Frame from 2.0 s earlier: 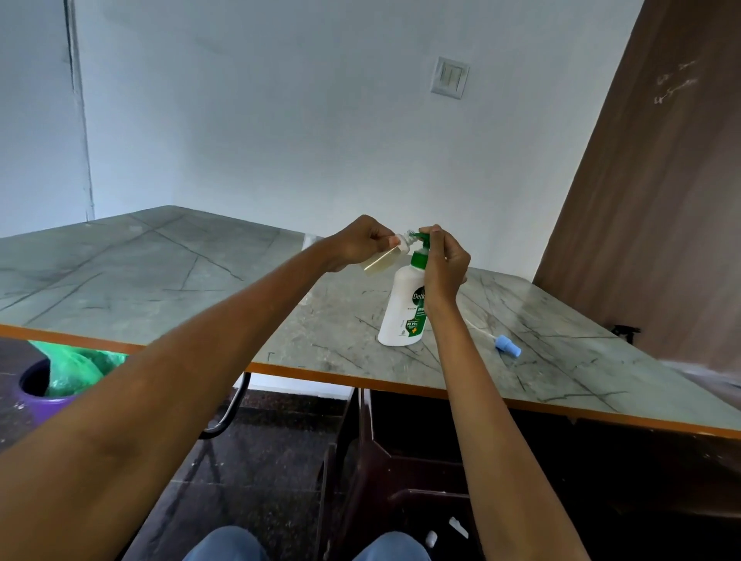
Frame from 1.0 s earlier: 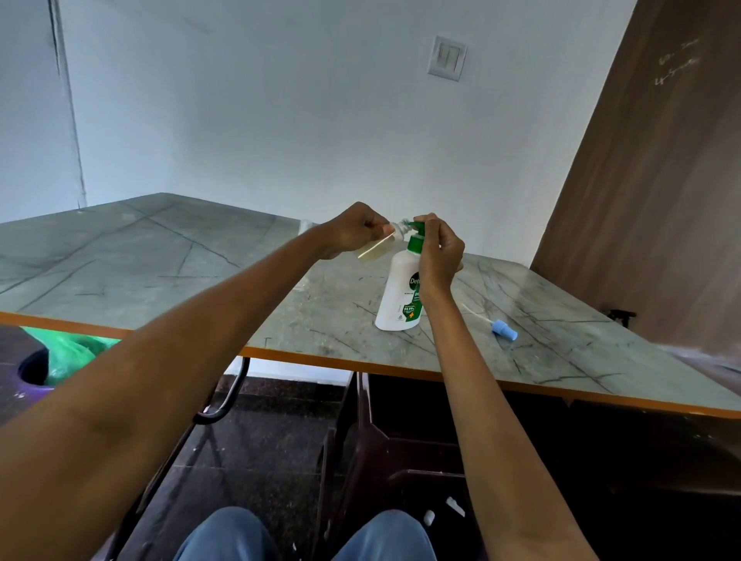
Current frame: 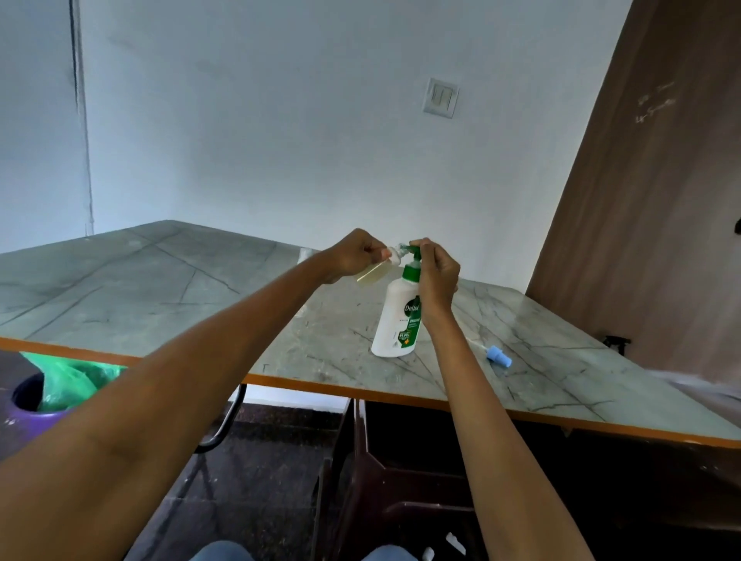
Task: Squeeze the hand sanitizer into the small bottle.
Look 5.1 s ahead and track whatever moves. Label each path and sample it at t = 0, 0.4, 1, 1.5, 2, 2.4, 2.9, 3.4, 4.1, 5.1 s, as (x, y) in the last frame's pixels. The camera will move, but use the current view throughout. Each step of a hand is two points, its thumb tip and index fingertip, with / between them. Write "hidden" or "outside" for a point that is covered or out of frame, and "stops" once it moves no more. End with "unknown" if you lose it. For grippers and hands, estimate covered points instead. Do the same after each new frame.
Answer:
left hand: (386, 252)/(379, 268) (386, 248)/(386, 256) (384, 252)/(385, 261) (391, 250)/(392, 263) (389, 252)/(395, 263) (389, 256)/(391, 269) stops
right hand: (422, 241)/(404, 239) (452, 234)/(446, 228) (432, 257)/(420, 241) (426, 244)/(414, 239) (422, 235)/(412, 249) (419, 239)/(413, 256) (413, 246)/(413, 259) (413, 249)/(415, 261) (413, 241)/(412, 255) (412, 249)/(414, 261)

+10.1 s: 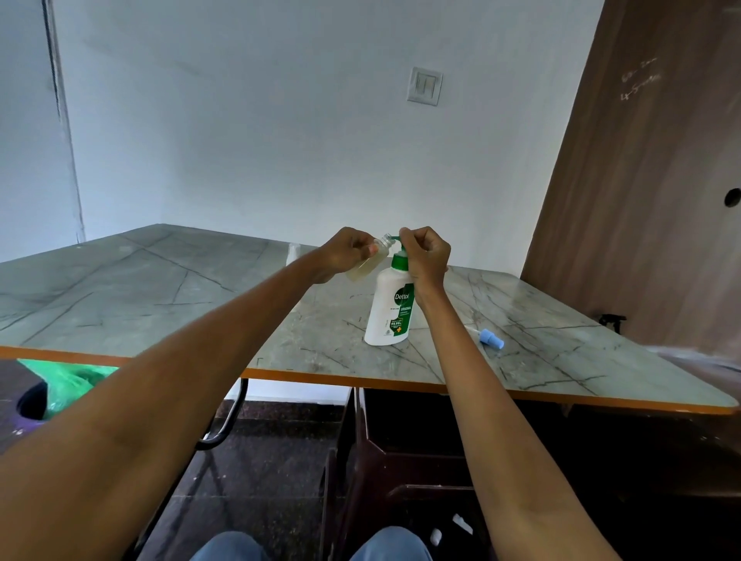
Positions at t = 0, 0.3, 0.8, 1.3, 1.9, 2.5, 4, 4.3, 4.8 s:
small bottle of yellowish liquid: (367, 261) (367, 263) (367, 264) (364, 264) (368, 263) (367, 262) (352, 299) (347, 318) (343, 316)
left hand: (374, 246)/(376, 257) (373, 248)/(378, 261) (373, 250)/(377, 259) (372, 248)/(374, 262) (374, 249)/(380, 257) (372, 247)/(380, 254) (355, 289)/(358, 286) (352, 311)/(348, 301) (349, 315)/(338, 294)
right hand: (398, 231)/(399, 244) (397, 232)/(398, 245) (398, 238)/(399, 247) (398, 233)/(397, 246) (398, 233)/(396, 243) (397, 232)/(398, 244) (402, 228)/(402, 225) (418, 250)/(413, 249) (470, 336)/(476, 329)

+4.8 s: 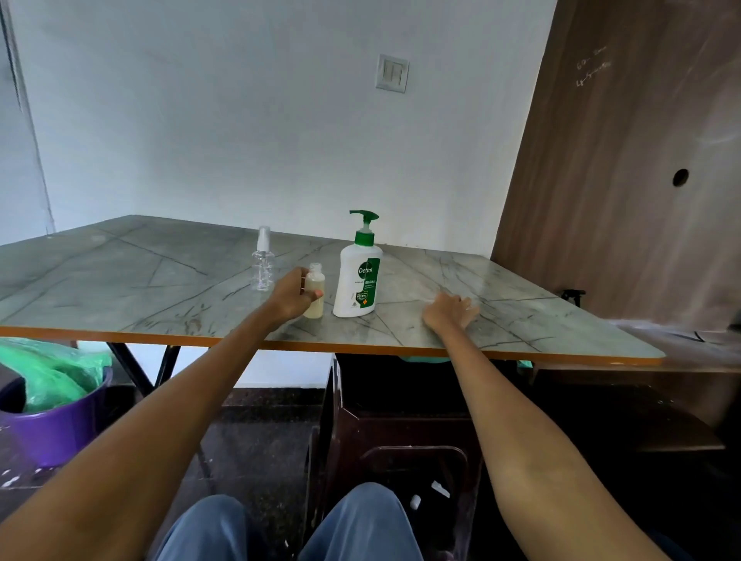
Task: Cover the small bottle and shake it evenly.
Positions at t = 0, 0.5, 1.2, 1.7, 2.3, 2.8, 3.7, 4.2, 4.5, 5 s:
small bottle of yellowish liquid: (314, 293) (315, 293) (254, 292) (244, 286) (243, 288) (241, 289) (243, 289) (243, 290) (242, 290) (231, 283)
blue spray cap with tube: (454, 304) (459, 299) (290, 207) (274, 200) (242, 250) (241, 253) (241, 254) (242, 254) (243, 254) (229, 249)
left hand: (319, 291)/(309, 273) (321, 295)/(307, 272) (261, 290)/(249, 274) (256, 280)/(242, 273) (254, 280)/(242, 273) (254, 280)/(242, 272) (254, 280)/(243, 273) (254, 279)/(242, 275) (254, 280)/(242, 274) (241, 280)/(231, 269)
right hand: (433, 308)/(440, 302) (455, 302)/(456, 301) (278, 216)/(287, 207) (264, 205)/(278, 217) (252, 257)/(240, 245) (226, 257)/(259, 257) (256, 256)/(244, 234) (237, 260)/(245, 239) (242, 264)/(246, 249) (224, 258)/(231, 243)

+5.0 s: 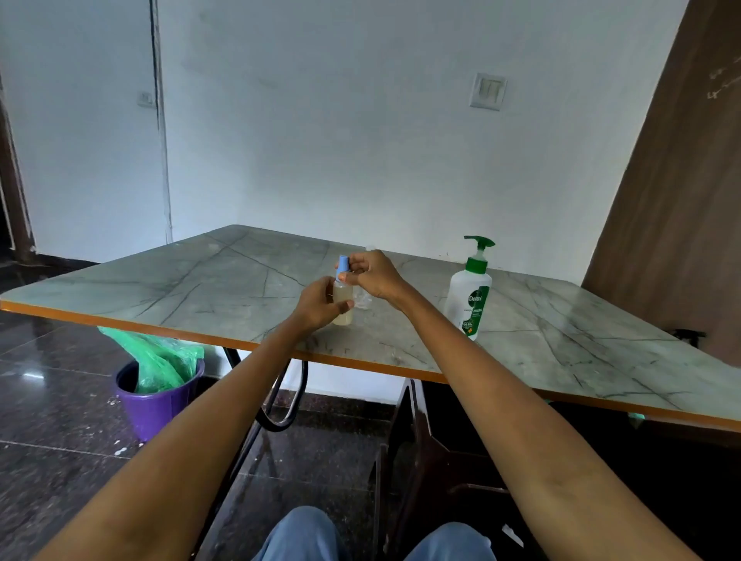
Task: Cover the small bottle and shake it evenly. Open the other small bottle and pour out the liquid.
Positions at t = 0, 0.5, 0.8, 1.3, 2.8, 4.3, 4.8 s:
small bottle of yellowish liquid: (343, 302) (291, 281) stops
blue spray cap with tube: (343, 268) (292, 252) stops
small clear bottle: (362, 296) (362, 296) (362, 296) (360, 288) (397, 312) stops
white spray cap with tube: (369, 260) (369, 260) (369, 260) (367, 258) (399, 277) (413, 224) (435, 223)
left hand: (352, 299)/(340, 287) (300, 280)/(287, 267) (299, 276)/(285, 260) (291, 266)/(260, 241) (410, 314)/(396, 310) stops
right hand: (339, 278)/(343, 263) (332, 236)/(328, 219) (355, 228)/(352, 208) (342, 276)/(362, 269) (398, 282)/(394, 277) (402, 224)/(408, 216) (425, 209)/(437, 206)

